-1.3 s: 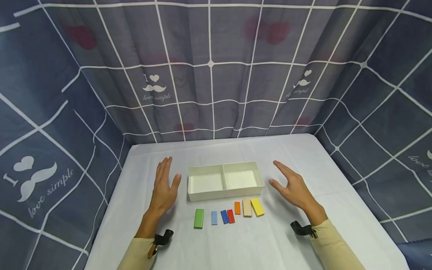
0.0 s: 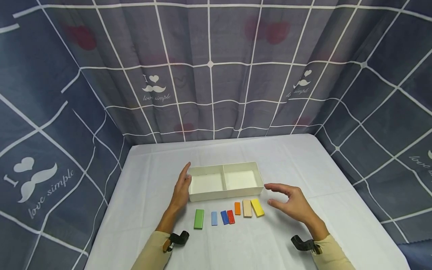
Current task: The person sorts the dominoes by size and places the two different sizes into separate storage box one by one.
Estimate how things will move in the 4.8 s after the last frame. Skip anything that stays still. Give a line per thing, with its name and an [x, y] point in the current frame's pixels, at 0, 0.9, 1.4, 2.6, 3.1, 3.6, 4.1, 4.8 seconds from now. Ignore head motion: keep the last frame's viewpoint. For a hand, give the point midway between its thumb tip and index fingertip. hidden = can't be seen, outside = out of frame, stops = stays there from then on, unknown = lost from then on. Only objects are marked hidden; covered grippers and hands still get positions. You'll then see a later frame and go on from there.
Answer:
yellow domino: [257, 207] [257, 207] [257, 207] [257, 206] [261, 198] [261, 190] [256, 181] [244, 175]
right hand: [266, 195] [259, 208] [256, 209] [257, 208] [262, 201] [262, 194] [258, 183] [244, 177]

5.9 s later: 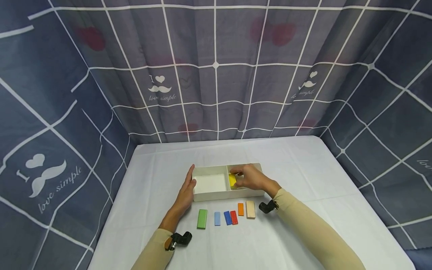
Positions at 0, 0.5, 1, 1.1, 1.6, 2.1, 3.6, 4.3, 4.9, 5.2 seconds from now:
right hand: [230, 181] [228, 183] [230, 179] [232, 178] [240, 177] [249, 183] [256, 209] [252, 211] stops

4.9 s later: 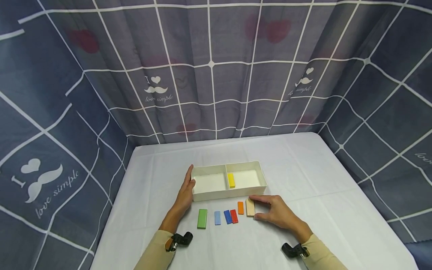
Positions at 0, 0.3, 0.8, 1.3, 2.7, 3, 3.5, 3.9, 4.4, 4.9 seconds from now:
natural wood domino: [250, 207] [251, 207] [252, 204] [254, 197] [245, 177] [242, 177] [240, 177] stops
right hand: [250, 210] [251, 209] [253, 207] [256, 200] [246, 178] [242, 177] [239, 177] [237, 178] [236, 181] [236, 182]

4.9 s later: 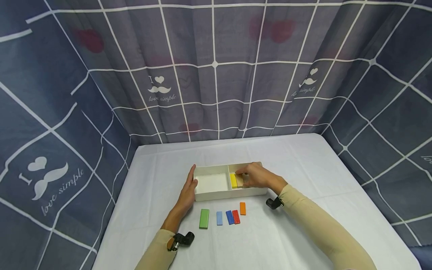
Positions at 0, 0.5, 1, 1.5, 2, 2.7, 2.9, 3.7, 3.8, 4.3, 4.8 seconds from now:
right hand: [238, 182] [238, 181] [238, 176] [236, 178] [226, 191] [212, 207] [210, 211] [204, 219] [203, 220] [202, 222] [204, 218]

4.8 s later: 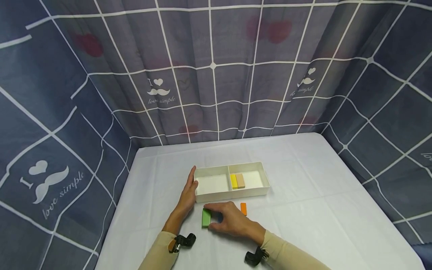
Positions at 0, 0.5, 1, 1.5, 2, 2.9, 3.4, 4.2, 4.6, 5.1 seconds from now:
green domino: [206, 218] [211, 209] [223, 195] [239, 181] [246, 179] stops
right hand: [205, 219] [210, 211] [222, 197] [239, 183] [245, 179] [246, 181] [246, 181] [243, 176] [250, 168] [262, 162]

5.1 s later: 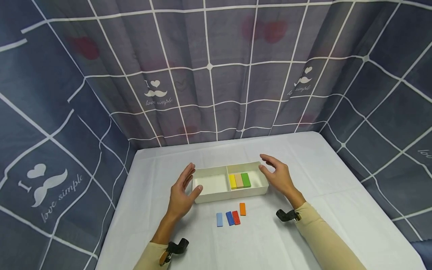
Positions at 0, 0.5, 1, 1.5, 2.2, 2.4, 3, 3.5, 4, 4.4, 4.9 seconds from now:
small light blue domino: [219, 219] [219, 219] [219, 219] [219, 219] [219, 219] [219, 219] [219, 219] [219, 218] [219, 219] [219, 215] [215, 198]
left hand: [195, 176] [211, 193] [219, 208] [219, 215] [219, 220] [219, 221] [220, 222] [220, 222] [220, 221] [219, 217] [214, 201]

